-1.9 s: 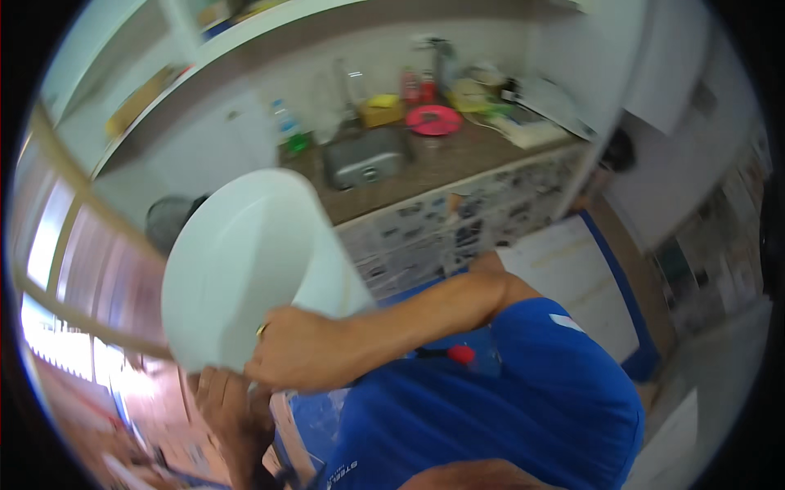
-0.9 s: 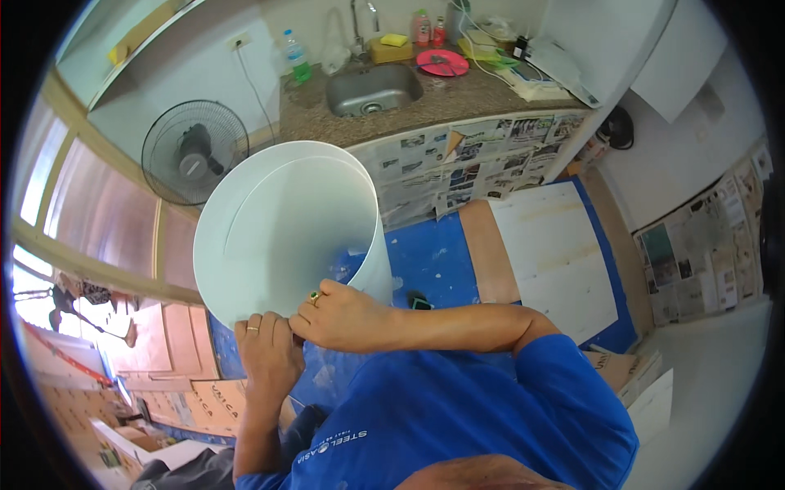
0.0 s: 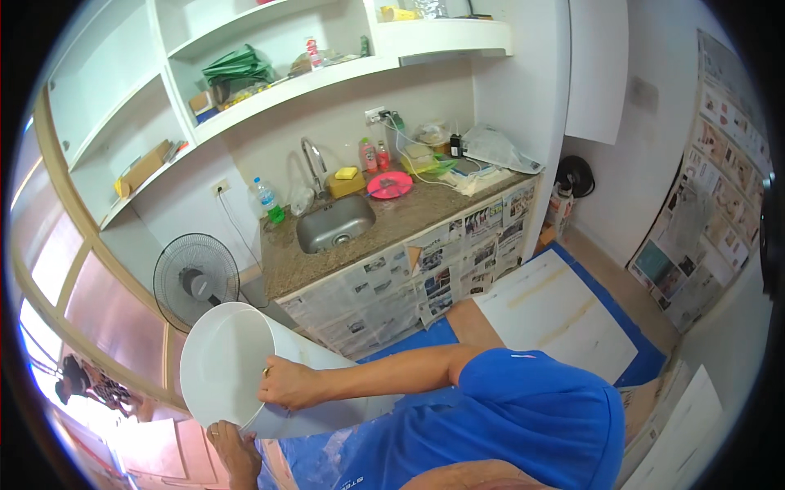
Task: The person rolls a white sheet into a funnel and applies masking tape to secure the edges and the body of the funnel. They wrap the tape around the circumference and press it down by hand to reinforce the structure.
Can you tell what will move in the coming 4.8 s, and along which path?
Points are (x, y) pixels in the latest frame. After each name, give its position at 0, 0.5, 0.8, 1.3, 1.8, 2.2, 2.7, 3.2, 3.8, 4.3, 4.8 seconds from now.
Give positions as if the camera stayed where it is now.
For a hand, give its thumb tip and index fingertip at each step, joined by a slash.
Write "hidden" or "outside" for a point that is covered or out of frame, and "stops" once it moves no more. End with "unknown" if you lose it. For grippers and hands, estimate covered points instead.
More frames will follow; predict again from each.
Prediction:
rolled white sheet: (270, 365) (277, 367) (293, 358) (290, 360) (269, 361) (267, 371) (273, 363) (261, 366) (281, 347) (281, 332) (286, 322)
left hand: (256, 432)/(239, 431) (253, 415)/(236, 420) (261, 405)/(244, 407) (257, 409)/(243, 410) (282, 415)/(265, 415) (282, 419)/(268, 420) (291, 406)/(283, 406) (281, 406)/(258, 403) (271, 404)/(277, 405) (266, 389)/(251, 387) (270, 384)/(265, 382)
right hand: (281, 401)/(274, 397) (265, 394)/(266, 389) (286, 392)/(285, 383) (291, 374)/(289, 370) (327, 348)/(323, 347) (333, 379)/(317, 367) (317, 394)/(311, 390) (318, 390)/(313, 388) (300, 397)/(290, 391) (278, 392)/(281, 389) (287, 370)/(276, 363)

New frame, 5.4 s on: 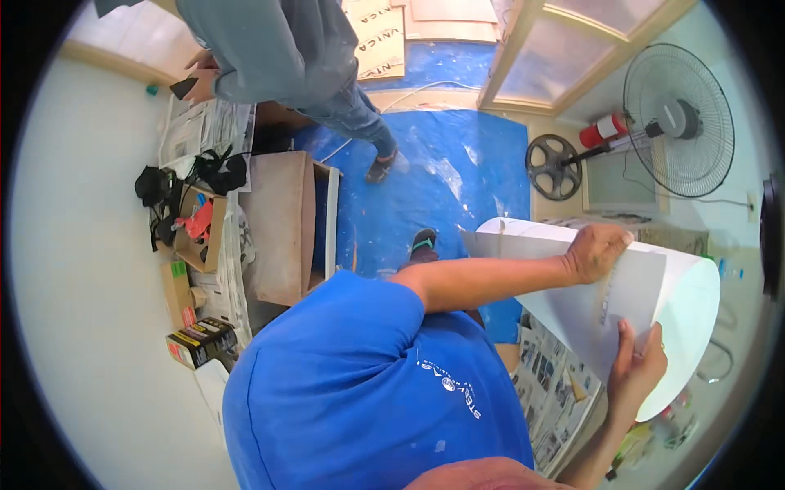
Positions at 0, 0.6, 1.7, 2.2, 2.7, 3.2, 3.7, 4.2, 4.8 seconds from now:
rolled white sheet: (607, 306) (619, 291) (605, 275) (584, 307) (570, 268) (584, 227) (579, 214) (589, 233) (566, 245)
flat cardboard box with green and red labels: (178, 294) (178, 294) (178, 294) (178, 294) (178, 294) (178, 294) (149, 316) (171, 285) (171, 285)
left hand: (628, 239)/(614, 245) (556, 273)/(552, 269) (555, 263)/(544, 255) (434, 297)/(428, 295) (243, 263)/(246, 262) (199, 284)/(203, 280) (150, 274)/(156, 267) (194, 278)/(195, 281) (213, 291)/(210, 293)
right hand: (627, 324)/(636, 331) (634, 332)/(648, 324) (634, 312)/(647, 299) (626, 314)/(648, 310) (647, 287)/(663, 290) (655, 239)/(671, 240) (658, 186)/(679, 179) (652, 238)/(677, 230) (662, 266)/(684, 241)

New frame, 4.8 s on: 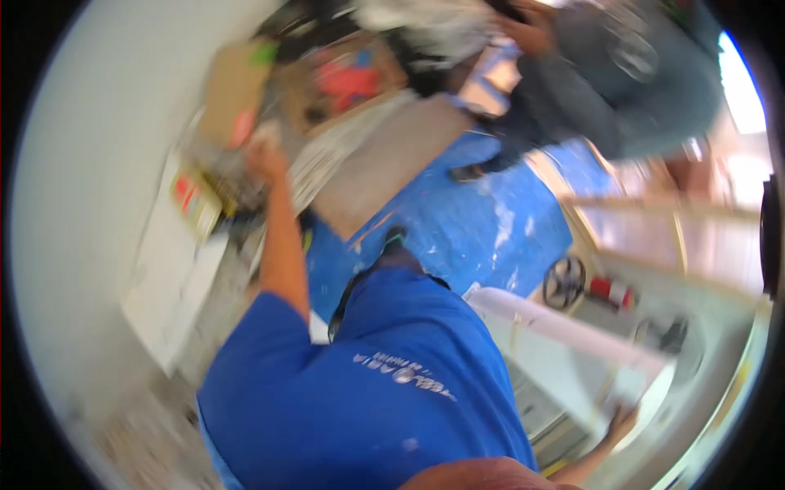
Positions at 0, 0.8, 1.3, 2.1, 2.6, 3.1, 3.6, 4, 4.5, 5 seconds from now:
rolled white sheet: (577, 355) (633, 392) (625, 408) (622, 415) (616, 410) (622, 409) (614, 416) (627, 403) (635, 387) (631, 379)
left hand: (265, 143)/(259, 142) (577, 260)/(577, 256) (640, 391)/(643, 387) (655, 387)/(656, 377) (652, 377)/(655, 370) (660, 384)/(650, 390) (632, 389)/(640, 379) (658, 366)/(651, 369) (605, 401)/(617, 401) (613, 391)/(618, 386)
right hand: (621, 405)/(636, 401) (600, 395)/(607, 390) (608, 409)/(610, 407) (607, 418)/(605, 418) (589, 440)/(591, 441) (579, 447)/(587, 448) (585, 441)/(590, 443) (591, 422)/(594, 425) (596, 413)/(602, 421) (601, 407)/(610, 411)

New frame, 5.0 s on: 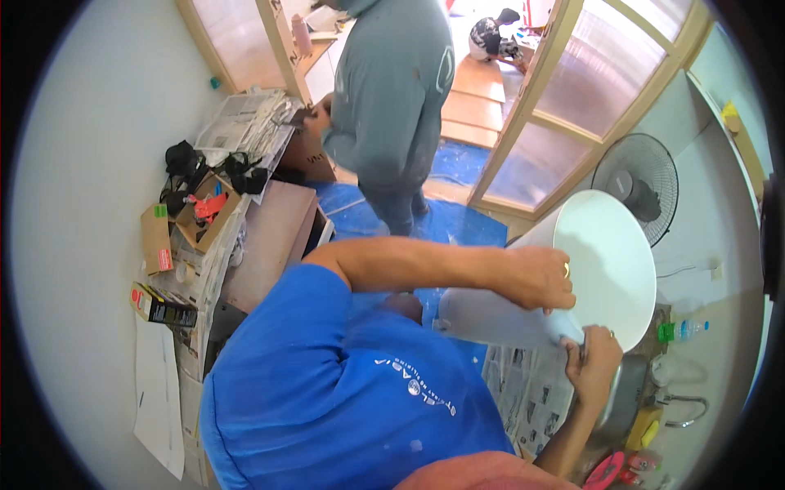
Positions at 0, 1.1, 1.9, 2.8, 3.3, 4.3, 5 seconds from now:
rolled white sheet: (570, 279) (576, 262) (598, 290) (546, 325) (547, 305) (564, 296) (558, 287)
left hand: (549, 312)/(552, 302) (557, 296)/(560, 286) (558, 326)/(561, 314) (572, 297)/(585, 281) (595, 293)/(606, 303) (575, 320)/(577, 319) (590, 315)/(592, 317)
right hand: (567, 343)/(584, 338) (564, 314)/(583, 320) (566, 339)/(584, 343) (571, 308)/(618, 330) (450, 325)/(465, 336) (502, 315)/(519, 346) (496, 312)/(498, 316)

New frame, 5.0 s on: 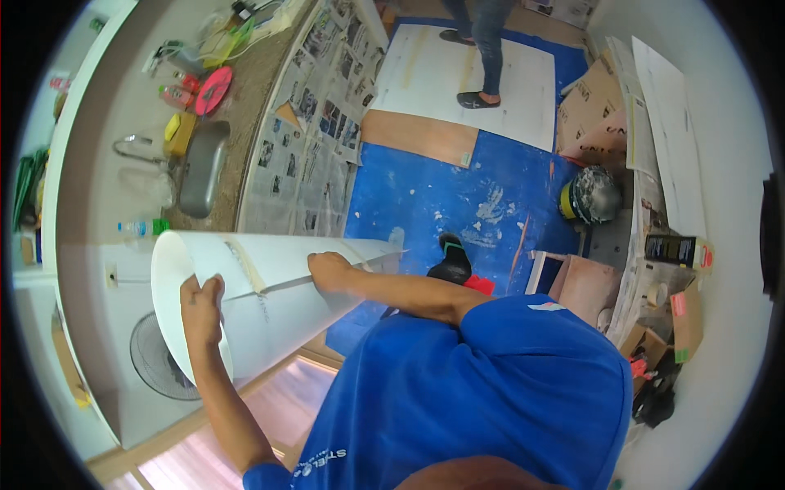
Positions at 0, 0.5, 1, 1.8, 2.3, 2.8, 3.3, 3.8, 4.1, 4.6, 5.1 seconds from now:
rolled white sheet: (251, 300) (247, 310) (248, 296) (238, 299) (240, 308) (242, 318) (213, 301) (198, 294) (195, 306) (213, 300) (202, 288)
masking tape roll: hidden hidden (381, 21) (381, 21) (323, 116) (291, 346) (166, 398) (144, 376) (126, 405) (197, 386) (211, 333)
left hand: (213, 276)/(213, 271) (230, 275)/(225, 268) (236, 296)/(229, 265) (241, 325)/(225, 311) (357, 139)/(340, 131) (330, 295)/(328, 281) (227, 317)/(201, 335) (228, 316)/(206, 339) (237, 346)/(224, 363) (282, 381)/(271, 362) (296, 357)/(286, 339)
right hand: (322, 274)/(320, 269) (328, 272)/(327, 263) (331, 280)/(328, 268) (243, 295)/(225, 291) (249, 294)/(236, 291) (240, 293)/(222, 271) (219, 296)/(207, 268) (223, 301)/(204, 318) (221, 306)/(209, 328) (224, 302)/(227, 315) (221, 300)/(225, 312)

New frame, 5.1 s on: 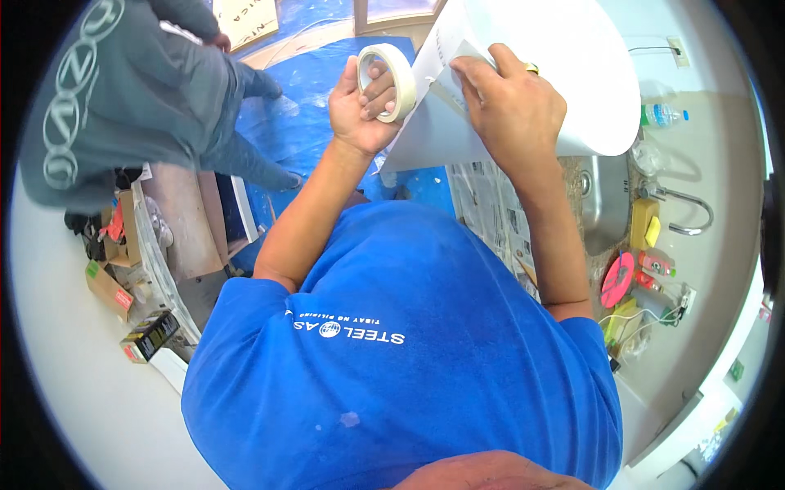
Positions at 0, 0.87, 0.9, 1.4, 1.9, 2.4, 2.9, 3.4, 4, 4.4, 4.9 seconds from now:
rolled white sheet: (515, 86) (518, 88) (517, 88) (520, 85) (532, 98) (529, 98) (528, 95) (527, 81) (528, 93) (526, 101) (525, 93)
masking tape roll: (385, 82) (402, 109) (403, 114) (371, 83) (399, 91) (449, 120) (438, 119) (416, 32) (415, 90) (445, 78) (441, 61)
left hand: (349, 57)/(368, 73) (375, 101)/(386, 67) (373, 100)/(384, 64) (305, 90)/(333, 60) (333, 92)/(352, 68) (403, 107)/(417, 88) (406, 70)/(407, 63) (413, 24)/(407, 23) (425, 64)/(429, 66) (452, 56)/(461, 47) (451, 82)/(455, 60)
right hand: (476, 81)/(462, 67) (473, 75)/(457, 62) (473, 75)/(457, 61) (459, 69)/(452, 60) (467, 70)/(433, 33) (469, 71)/(442, 45) (469, 76)/(456, 62) (474, 66)/(462, 61) (494, 66)/(485, 53) (471, 95)/(486, 64) (456, 68)/(479, 58)

